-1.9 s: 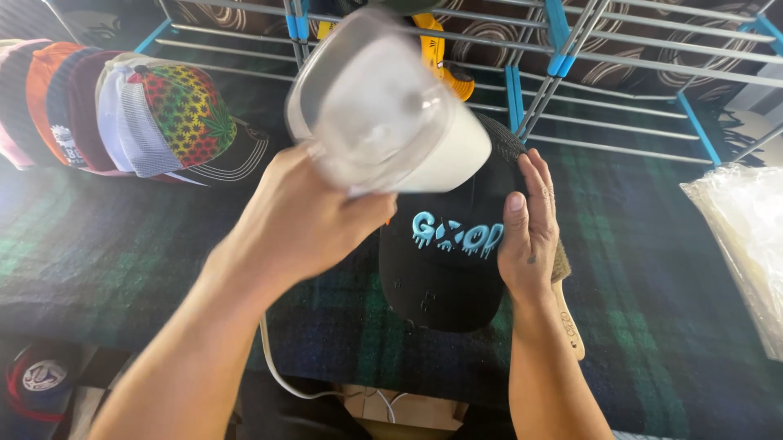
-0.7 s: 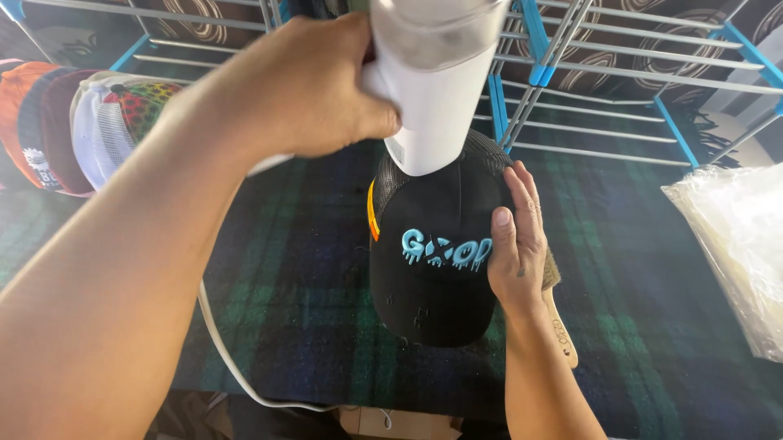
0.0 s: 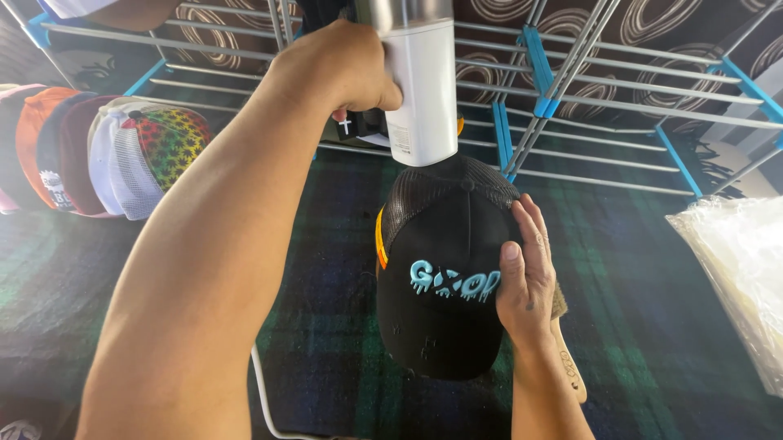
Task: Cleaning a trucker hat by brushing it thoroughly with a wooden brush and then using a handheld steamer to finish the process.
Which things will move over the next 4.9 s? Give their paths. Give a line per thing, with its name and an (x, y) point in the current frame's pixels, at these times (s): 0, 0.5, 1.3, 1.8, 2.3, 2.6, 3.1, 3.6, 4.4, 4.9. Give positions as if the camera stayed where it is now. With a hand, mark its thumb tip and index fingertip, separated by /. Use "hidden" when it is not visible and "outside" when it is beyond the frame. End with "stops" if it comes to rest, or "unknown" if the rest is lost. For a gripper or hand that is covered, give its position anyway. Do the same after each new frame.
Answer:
white handheld steamer: (420, 79) (350, 143) (468, 85) (407, 88) (351, 104) (392, 90) (424, 78) (340, 151) (382, 104) (309, 222)
left hand: (383, 102)/(358, 105) (341, 172)/(316, 171) (432, 111)/(416, 70) (386, 109)/(373, 106) (326, 133)/(304, 134) (352, 119)/(335, 105) (394, 102)/(373, 97) (322, 185)/(314, 190) (365, 151)/(330, 133) (305, 262)/(293, 259)
right hand: (511, 244)/(514, 206) (510, 242)/(516, 204) (510, 245)/(514, 207) (532, 180)/(495, 168) (507, 161)/(475, 159) (470, 148)/(446, 150) (477, 182)/(463, 151) (469, 143)/(440, 151) (473, 142)/(450, 156) (476, 139)/(447, 153)

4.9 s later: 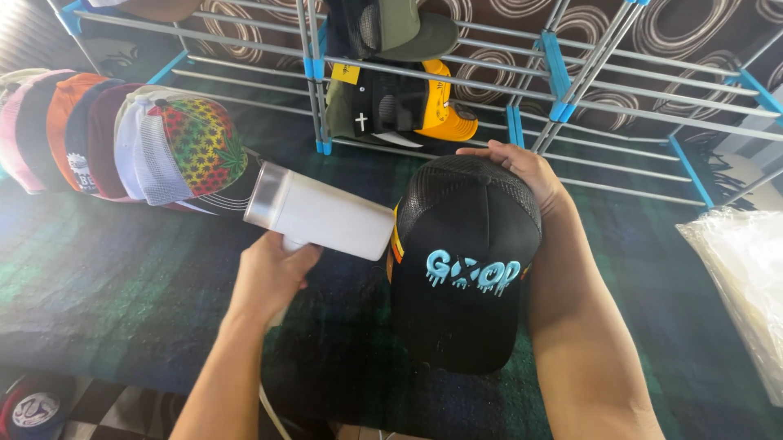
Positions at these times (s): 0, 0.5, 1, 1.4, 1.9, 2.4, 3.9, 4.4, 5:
white handheld steamer: (321, 215) (458, 80) (473, 39) (759, 119) outside (580, 110) (590, 94) (496, 89) (547, 151)
left hand: (316, 254)/(303, 251) (421, 104)/(400, 70) (435, 68)/(420, 49) (650, 205)/(628, 108) (703, 354)/(746, 218) (475, 387)/(469, 340) (442, 355)/(460, 335) stops
right hand: (490, 140)/(459, 153) (539, 152)/(512, 175) (585, 146)/(554, 164) (701, 266)/(655, 183) (768, 241)/(753, 195) (625, 139)/(610, 121) (642, 113)/(627, 107) (530, 78)/(546, 86) (574, 159)/(582, 191)

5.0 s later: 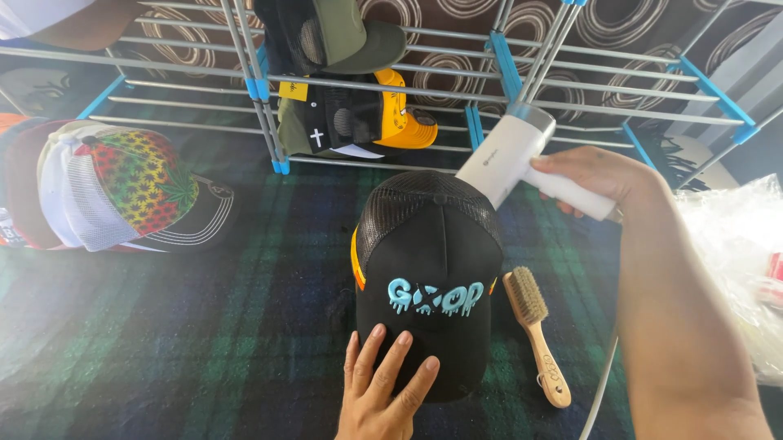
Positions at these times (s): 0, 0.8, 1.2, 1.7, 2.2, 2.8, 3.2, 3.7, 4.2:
white handheld steamer: (505, 156) (569, 159) (575, 279) (606, 189) (593, 195) (610, 180) (515, 116) (542, 206) (583, 281)
left hand: (418, 377)/(434, 359) (408, 375)/(434, 360) stops
right hand: (532, 163)/(543, 194) (608, 199)/(594, 197) (578, 319)/(568, 321) (627, 237)/(618, 270) (613, 240)/(605, 248) (633, 229)/(622, 264) (552, 119)/(550, 132) (563, 226)/(556, 252) (589, 323)/(571, 322)

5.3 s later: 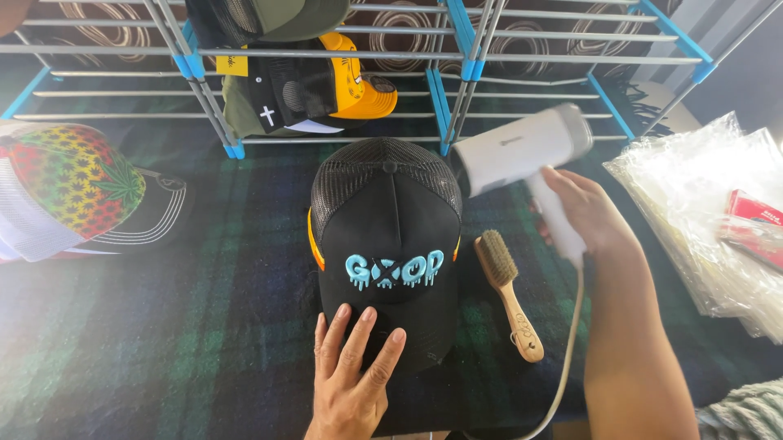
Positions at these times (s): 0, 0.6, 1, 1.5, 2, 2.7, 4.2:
white handheld steamer: (521, 150) (544, 206) (500, 136) (499, 170) (536, 215) (521, 94) (486, 152)
right hand: (544, 170)/(533, 195) (556, 240)/(537, 253) (525, 153)/(521, 180) (522, 186)/(517, 205) (550, 245)/(535, 263) (554, 116)/(550, 140) (528, 215)/(545, 187)

